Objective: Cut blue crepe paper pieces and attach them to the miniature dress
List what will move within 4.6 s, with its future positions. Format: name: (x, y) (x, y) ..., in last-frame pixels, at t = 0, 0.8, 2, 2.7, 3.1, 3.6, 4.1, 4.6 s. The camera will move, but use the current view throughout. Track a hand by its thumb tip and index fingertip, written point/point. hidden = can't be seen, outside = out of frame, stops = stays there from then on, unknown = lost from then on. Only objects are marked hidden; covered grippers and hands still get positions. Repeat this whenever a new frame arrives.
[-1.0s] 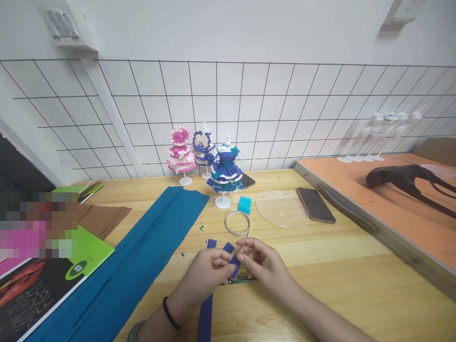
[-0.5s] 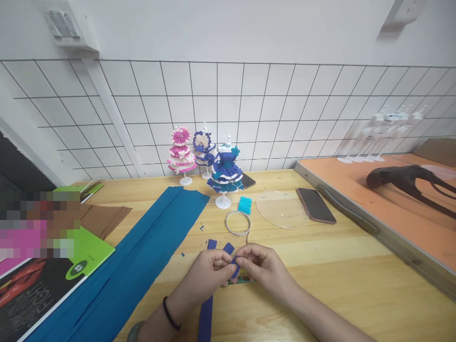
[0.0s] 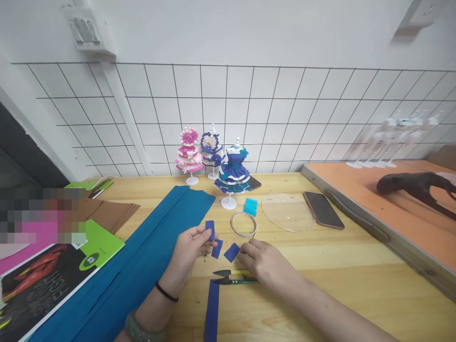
small blue crepe paper piece: (209, 230) (216, 235) (231, 245) (235, 245) (233, 246) (199, 222) (207, 228) (230, 253)
small blue crepe paper piece: (232, 252) (226, 248) (232, 245) (235, 245) (234, 246) (199, 222) (207, 228) hidden
small blue crepe paper piece: (217, 248) (217, 248) (217, 248) (217, 248) (217, 248) (217, 248) (219, 254) (232, 254)
left hand: (213, 230)/(213, 234) (221, 235)/(222, 239) (234, 246)/(236, 244) (233, 244)/(239, 246) (238, 251)/(237, 252) (202, 223)/(199, 226) (212, 230)/(209, 232) (232, 254)/(233, 257)
right hand: (245, 259)/(244, 265) (231, 243)/(231, 251) (233, 241)/(234, 241) (236, 241)/(235, 242) (234, 242)/(233, 245) (221, 257)/(225, 260) (229, 252)/(225, 256) (239, 251)/(238, 259)

